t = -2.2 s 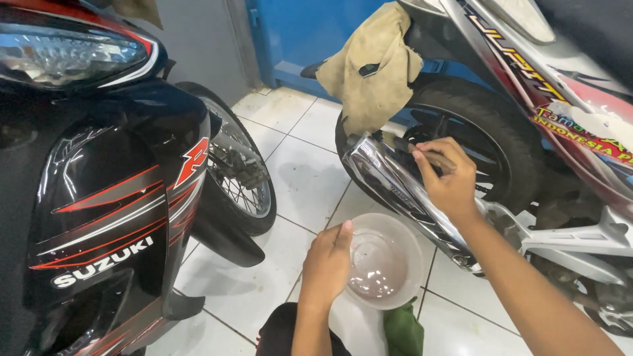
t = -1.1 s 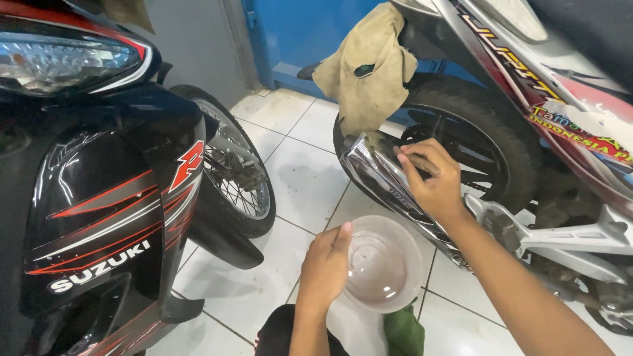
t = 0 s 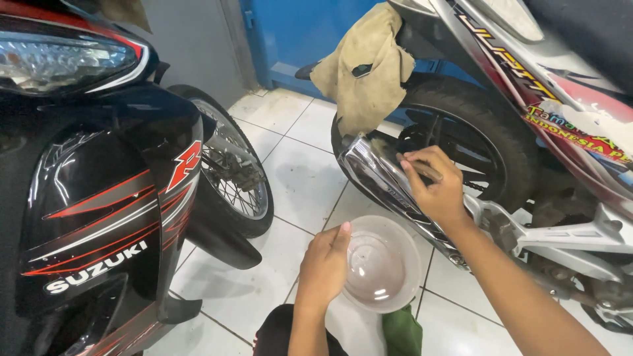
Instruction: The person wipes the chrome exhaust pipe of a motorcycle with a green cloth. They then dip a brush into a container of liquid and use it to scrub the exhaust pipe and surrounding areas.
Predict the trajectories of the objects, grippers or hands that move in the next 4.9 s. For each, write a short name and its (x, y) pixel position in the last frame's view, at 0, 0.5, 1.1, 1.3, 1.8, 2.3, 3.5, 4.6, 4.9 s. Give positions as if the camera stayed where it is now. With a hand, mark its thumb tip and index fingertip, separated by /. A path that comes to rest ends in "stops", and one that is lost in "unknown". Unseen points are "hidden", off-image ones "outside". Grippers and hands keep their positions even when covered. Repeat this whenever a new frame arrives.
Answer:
wooden-handled paintbrush: (405, 160) (391, 186) (413, 168) (410, 179) (398, 190) (428, 171) (412, 193) (403, 215) (421, 205)
right hand: (404, 164)/(407, 162) (390, 190)/(389, 184) (412, 170)/(414, 167) (409, 181)/(411, 178) (400, 192)/(399, 188) (430, 174)/(432, 173) (411, 195)/(411, 193) (403, 220)/(403, 215) (421, 208)/(424, 205)

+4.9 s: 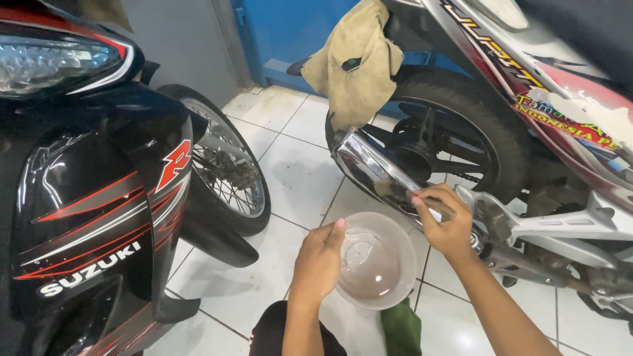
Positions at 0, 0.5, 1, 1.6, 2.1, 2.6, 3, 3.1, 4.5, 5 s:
translucent plastic bowl: (372, 260) (370, 260) (371, 260) (371, 263) (367, 259) (361, 261) (352, 260) stops
wooden-handled paintbrush: (414, 197) (425, 187) (406, 214) (441, 193) (421, 218) (427, 213) (443, 197) (439, 202) (455, 200) (425, 219)
left hand: (339, 219)/(326, 249) (339, 219)/(325, 249) (340, 220)/(327, 248) (339, 227)/(353, 246) (335, 224)/(349, 241) (334, 223)/(335, 232) (321, 226)/(328, 235) (321, 225)/(332, 236) (317, 229)/(324, 238) (317, 229)/(326, 240)
right hand: (414, 200)/(418, 196) (427, 191)/(430, 191) (406, 218)/(406, 215) (442, 192)/(444, 195) (416, 215)/(418, 220) (423, 211)/(426, 214) (445, 199)/(447, 202) (437, 204)/(440, 205) (455, 196)/(458, 202) (421, 216)/(423, 222)

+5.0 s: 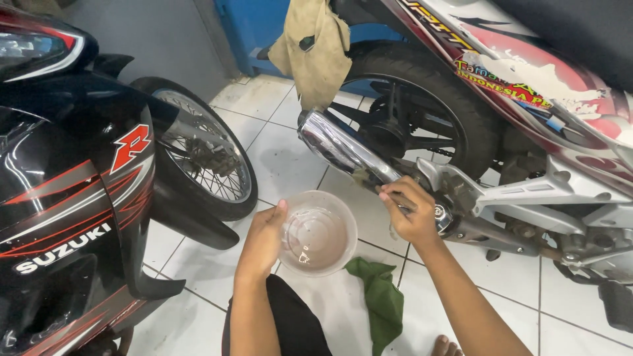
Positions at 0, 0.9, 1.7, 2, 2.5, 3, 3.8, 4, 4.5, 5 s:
wooden-handled paintbrush: (383, 191) (385, 197) (407, 187) (419, 179) (386, 204) (396, 200) (411, 185) (416, 185) (423, 180) (417, 192)
right hand: (379, 189)/(382, 194) (382, 200)/(381, 205) (406, 183)/(409, 188) (417, 178)/(419, 182) (382, 206)/(382, 212) (393, 196)/(394, 202) (414, 181)/(419, 185) (421, 180)/(426, 184) (427, 175)/(429, 180) (416, 186)/(425, 195)

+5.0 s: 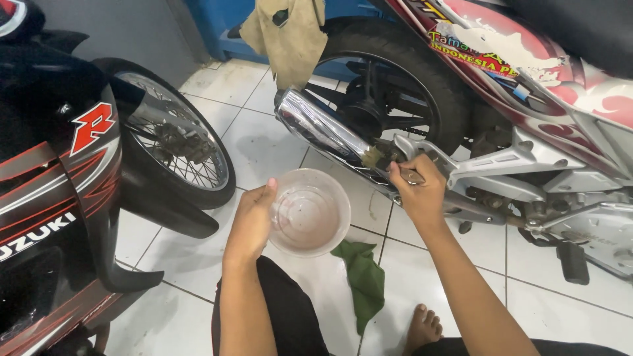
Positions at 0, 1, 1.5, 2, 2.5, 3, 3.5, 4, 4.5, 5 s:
wooden-handled paintbrush: (395, 168) (399, 170) (410, 173) (398, 175) (401, 174) (388, 184) (380, 179) (376, 189) (377, 187) (382, 184)
right hand: (394, 162)/(402, 171) (397, 165)/(406, 174) (405, 165)/(417, 175) (397, 170)/(406, 183) (399, 166)/(410, 177) (383, 182)/(392, 190) (375, 177)/(384, 182) (372, 189)/(379, 198) (372, 184)/(380, 192) (379, 180)/(386, 186)

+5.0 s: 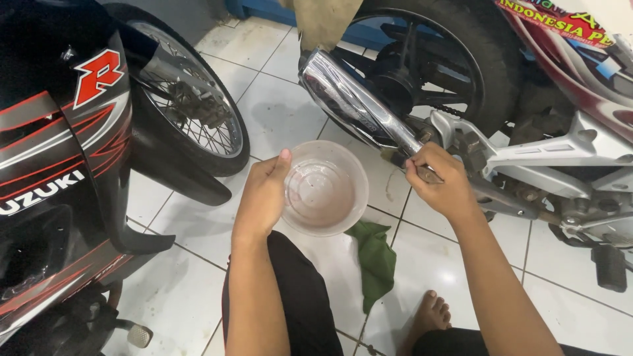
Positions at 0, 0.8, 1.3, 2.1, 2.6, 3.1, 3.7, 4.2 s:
wooden-handled paintbrush: (410, 166) (409, 169) (418, 162) (448, 155) (441, 155) (453, 157) (448, 164) (451, 164)
left hand: (279, 157)/(297, 175) (278, 158)/(296, 174) (281, 157)/(300, 174) (284, 155)/(298, 170) (295, 148)/(303, 162) (284, 156)/(295, 171) (287, 159)/(298, 173) (290, 157)/(298, 172)
right hand: (407, 161)/(415, 169) (405, 166)/(414, 173) (412, 161)/(422, 163) (447, 148)/(455, 154) (444, 147)/(451, 158) (455, 149)/(460, 160) (452, 157)/(459, 170) (454, 156)/(462, 168)

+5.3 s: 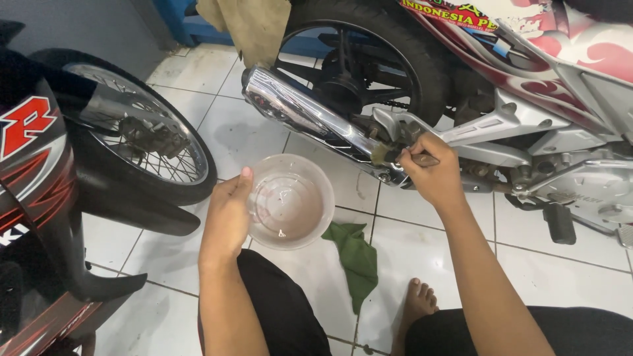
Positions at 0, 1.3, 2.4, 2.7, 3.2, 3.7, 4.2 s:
wooden-handled paintbrush: (405, 157) (410, 158) (411, 154) (419, 157) (414, 157) (413, 155) (413, 164)
right hand: (404, 150)/(412, 157) (408, 152)/(416, 159) (411, 149)/(420, 154) (422, 155)/(428, 159) (416, 150)/(423, 155) (412, 149)/(422, 156) (407, 161)/(420, 163)

